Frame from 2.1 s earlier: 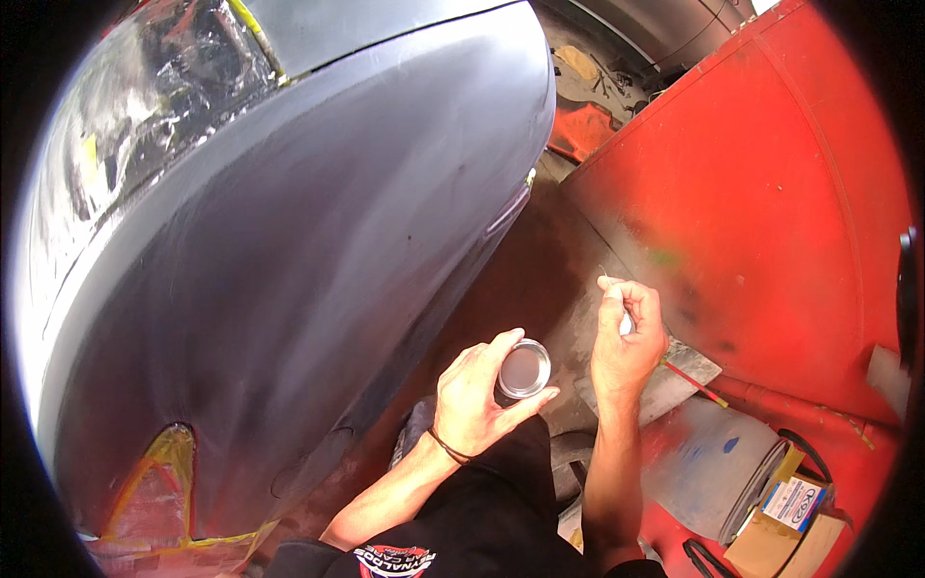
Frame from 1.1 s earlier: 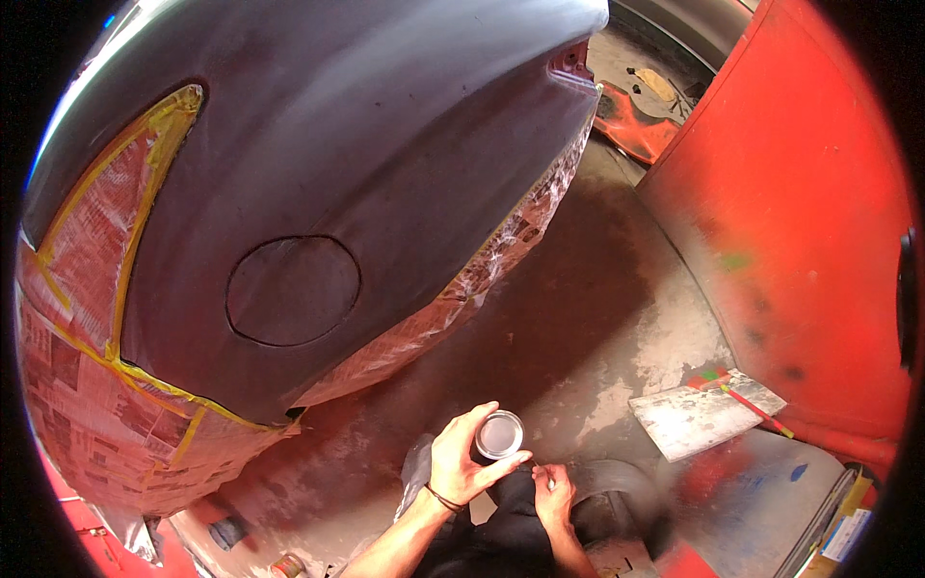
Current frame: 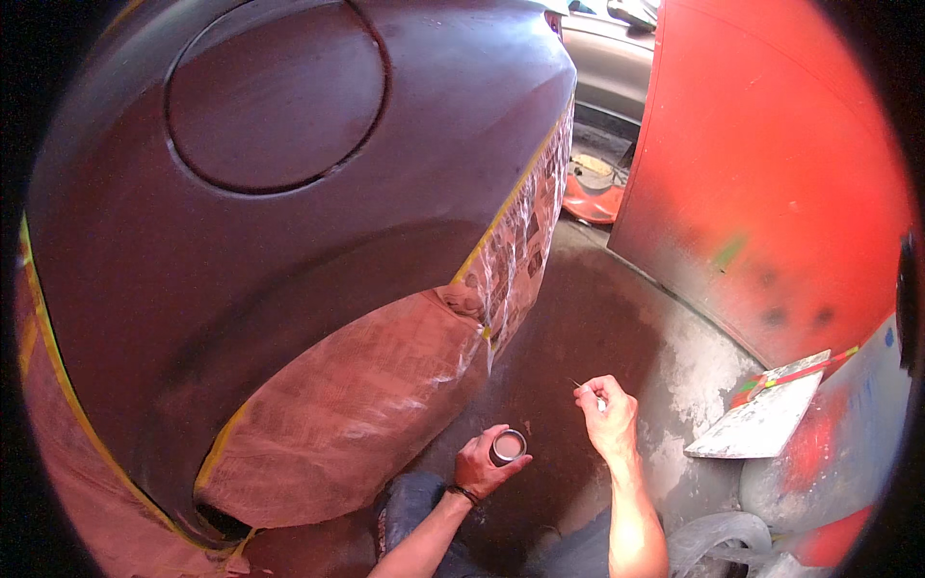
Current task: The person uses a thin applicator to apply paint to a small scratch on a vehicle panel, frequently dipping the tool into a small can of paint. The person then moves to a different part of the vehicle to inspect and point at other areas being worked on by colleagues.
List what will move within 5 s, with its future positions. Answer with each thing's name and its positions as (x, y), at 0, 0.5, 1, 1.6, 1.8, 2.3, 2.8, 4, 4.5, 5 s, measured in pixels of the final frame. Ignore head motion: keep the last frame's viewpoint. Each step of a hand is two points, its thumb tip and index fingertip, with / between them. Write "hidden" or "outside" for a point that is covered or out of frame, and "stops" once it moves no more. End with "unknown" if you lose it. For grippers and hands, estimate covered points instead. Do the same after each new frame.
small open paint can: (507, 448) (509, 466) (500, 471) (495, 480) (492, 479) (500, 460) (485, 461) (456, 455) (461, 451) (475, 459)
thin paint applicator: (584, 389) (581, 411) (563, 416) (559, 418) hidden hidden hidden hidden hidden hidden
left hand: (529, 459)/(504, 426) (527, 476)/(508, 446) (518, 482)/(501, 451) (512, 490)/(496, 459) (509, 491)/(492, 459) (516, 472)/(499, 442) (503, 473)/(485, 444) (472, 465)/(452, 438) (479, 463)/(457, 437) (491, 471)/(473, 442)
right hand: (585, 391)/(586, 391) (585, 415)/(585, 414) (564, 417)/(566, 418) (556, 420)/(555, 411) (546, 437)/(544, 431) (576, 418)/(572, 413) (585, 432)/(587, 430) (578, 397)/(573, 393) (592, 402)/(581, 402) (596, 411)/(593, 413)

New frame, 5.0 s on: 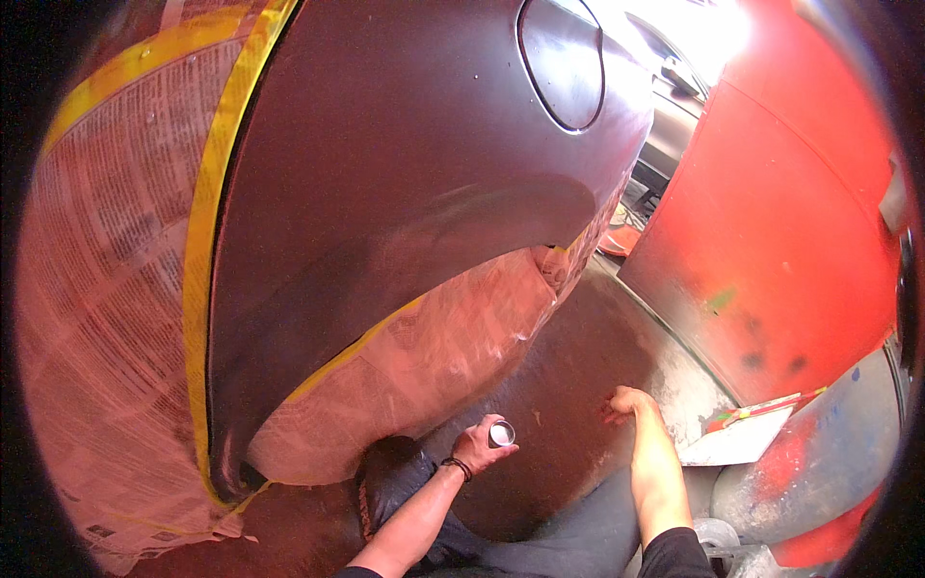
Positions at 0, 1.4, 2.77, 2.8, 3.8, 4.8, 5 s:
thin paint applicator: hidden hidden hidden hidden hidden (382, 295) (281, 405)
right hand: (603, 410)/(598, 412) (603, 409)/(599, 405) (593, 407)/(590, 403) (593, 407)/(590, 404) (576, 253)/(570, 247) (408, 302)/(398, 296) (331, 376)/(326, 383)

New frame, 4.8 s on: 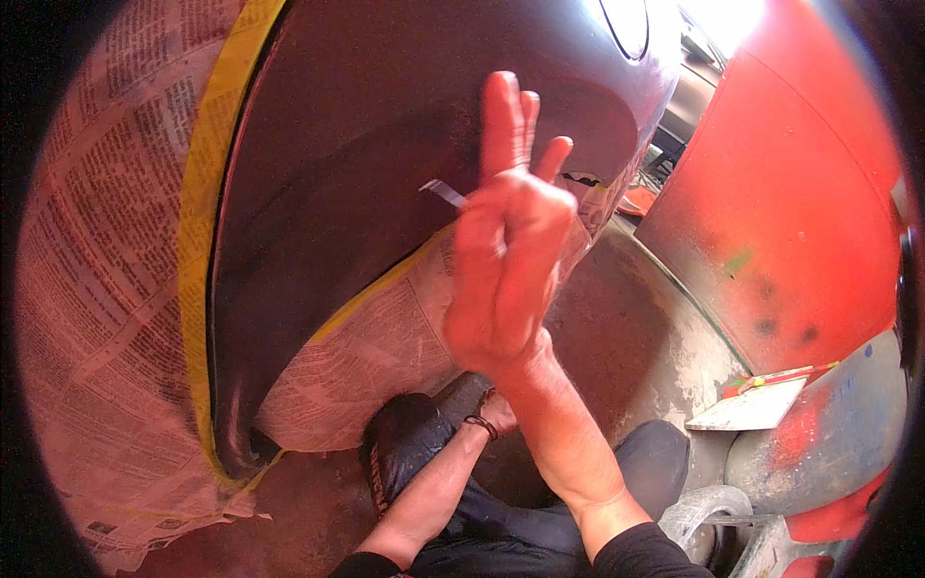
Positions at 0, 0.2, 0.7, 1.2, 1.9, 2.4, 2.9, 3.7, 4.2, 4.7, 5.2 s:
small open paint can: hidden hidden (531, 395) (530, 395) hidden hidden hidden (545, 378) (539, 386) (531, 389) (513, 396)
thin paint applicator: (445, 192) (305, 342) (541, 160) (499, 196) (444, 246) (409, 298) hidden hidden hidden (615, 193) (600, 241)
left hand: (536, 405)/(532, 379) (535, 405)/(532, 380) (541, 411)/(533, 379) (543, 411)/(531, 378) (524, 412)/(519, 384) (541, 411)/(530, 378) (540, 400)/(531, 371) (559, 394)/(544, 363) (553, 400)/(539, 369) (546, 403)/(529, 373) (533, 411)/(511, 378)
right hand: (478, 201)/(467, 192) (372, 300)/(365, 310) (558, 174)/(552, 163) (620, 183)/(615, 179) (458, 246)/(463, 251) (416, 272)/(422, 290) (424, 296)/(430, 311) (551, 224)/(538, 223) (526, 140)/(519, 144) (638, 208)/(636, 208) (612, 250)/(616, 245)

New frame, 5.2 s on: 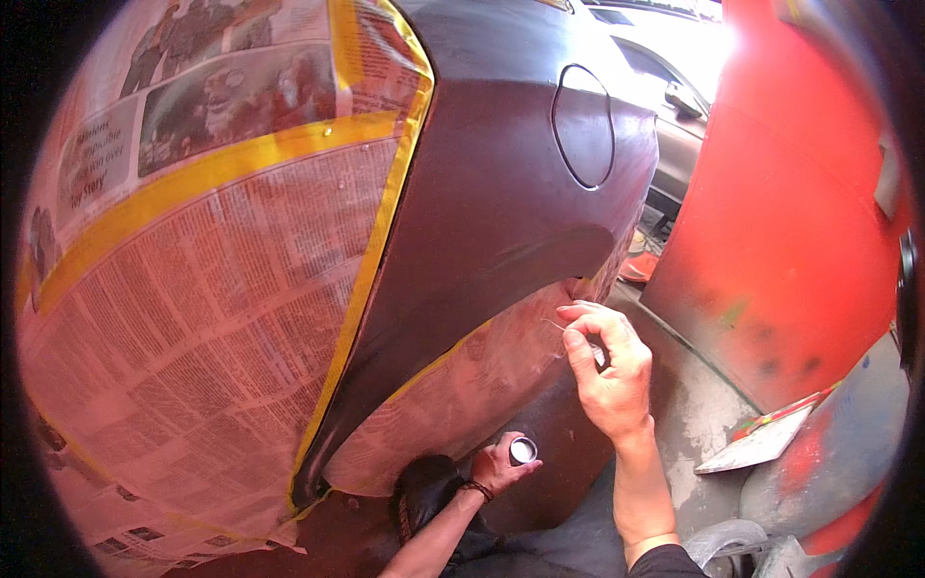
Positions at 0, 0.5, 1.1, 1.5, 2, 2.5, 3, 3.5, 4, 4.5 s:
small open paint can: (522, 451) (529, 425) (521, 434) (515, 430) (530, 450) (534, 461) (523, 465) stops
thin paint applicator: (561, 328) (570, 420) (539, 433) (539, 431) hidden hidden hidden hidden (559, 216) (540, 175)
left hand: (539, 462)/(520, 436) (554, 439)/(524, 398) (545, 447)/(512, 407) (540, 445)/(506, 407) (550, 461)/(522, 433) (549, 473)/(532, 448) (542, 473)/(522, 450) (539, 480)/(520, 457) (535, 472)/(516, 450) (541, 473)/(521, 450)
right hand: (569, 333)/(573, 330) (568, 418)/(575, 410) (553, 433)/(553, 423) (552, 433)/(548, 420) (551, 447)/(549, 436) (582, 350)/(578, 346) (608, 295)/(600, 291) (709, 402)/(712, 408) (568, 235)/(569, 239) (549, 190)/(554, 198)

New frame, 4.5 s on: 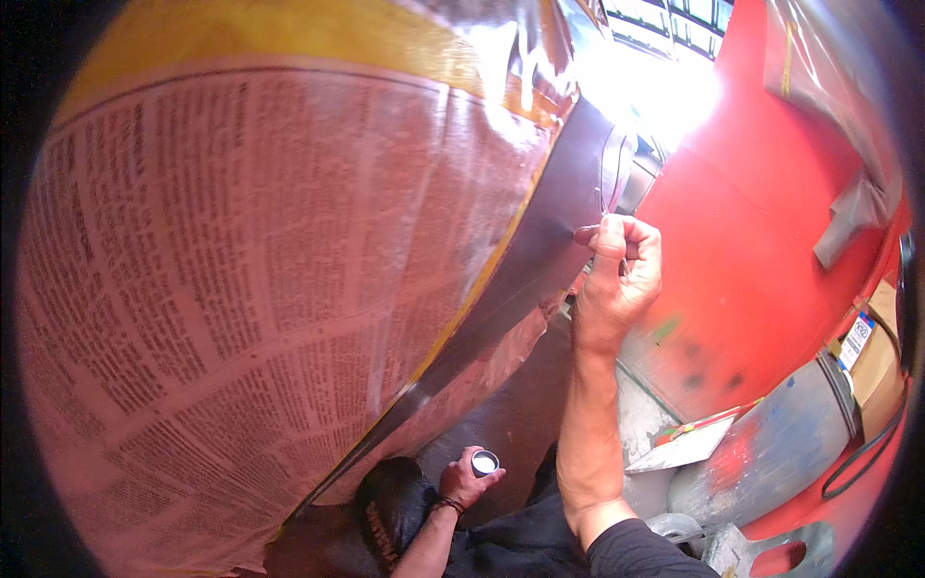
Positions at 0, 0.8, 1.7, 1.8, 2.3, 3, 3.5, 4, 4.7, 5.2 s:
thin paint applicator: (601, 204) (598, 208) (589, 206) (588, 207) (585, 206) (624, 227) (655, 241) (606, 167) (600, 169) (596, 169)
right hand: (610, 220)/(606, 226) (612, 218)/(610, 221) (604, 199)/(597, 202) (604, 199)/(597, 201) (601, 196)/(595, 201) (635, 240)/(632, 236) (662, 257)/(657, 258) (616, 185)/(613, 188) (605, 187)/(603, 192) (602, 186)/(602, 194)

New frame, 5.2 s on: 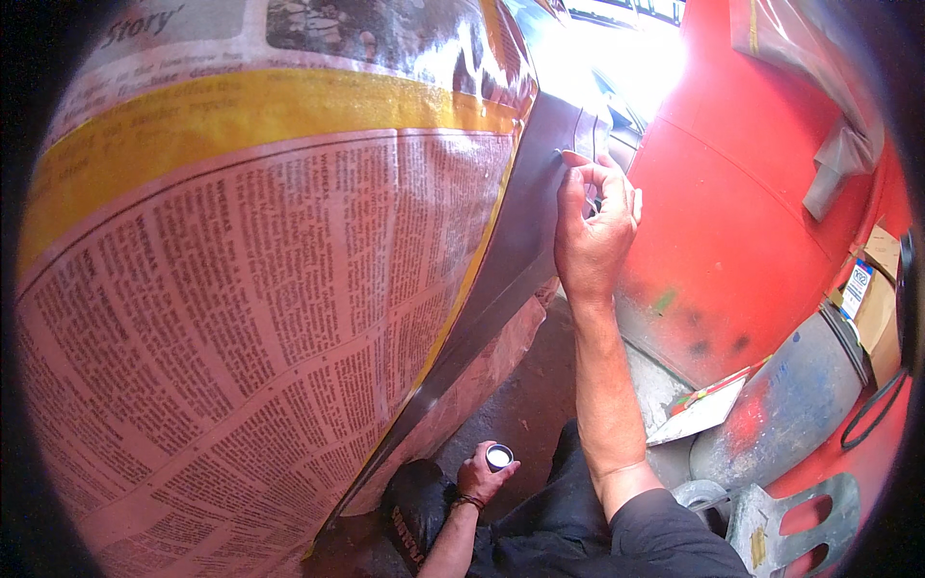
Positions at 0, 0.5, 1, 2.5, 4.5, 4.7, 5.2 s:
small open paint can: (499, 458) (498, 457) (494, 459) (484, 459) outside hidden hidden
thin paint applicator: (565, 156) (621, 177) (594, 377) (559, 406) hidden hidden hidden
left hand: (518, 463)/(493, 443) (518, 462)/(492, 442) (514, 464)/(488, 444) (507, 470)/(476, 446) (718, 577)/outside unknown
right hand: (573, 172)/(575, 180) (630, 197)/(627, 187) (600, 374)/(601, 375) (559, 407)/(565, 406) (522, 520)/(521, 523) unknown

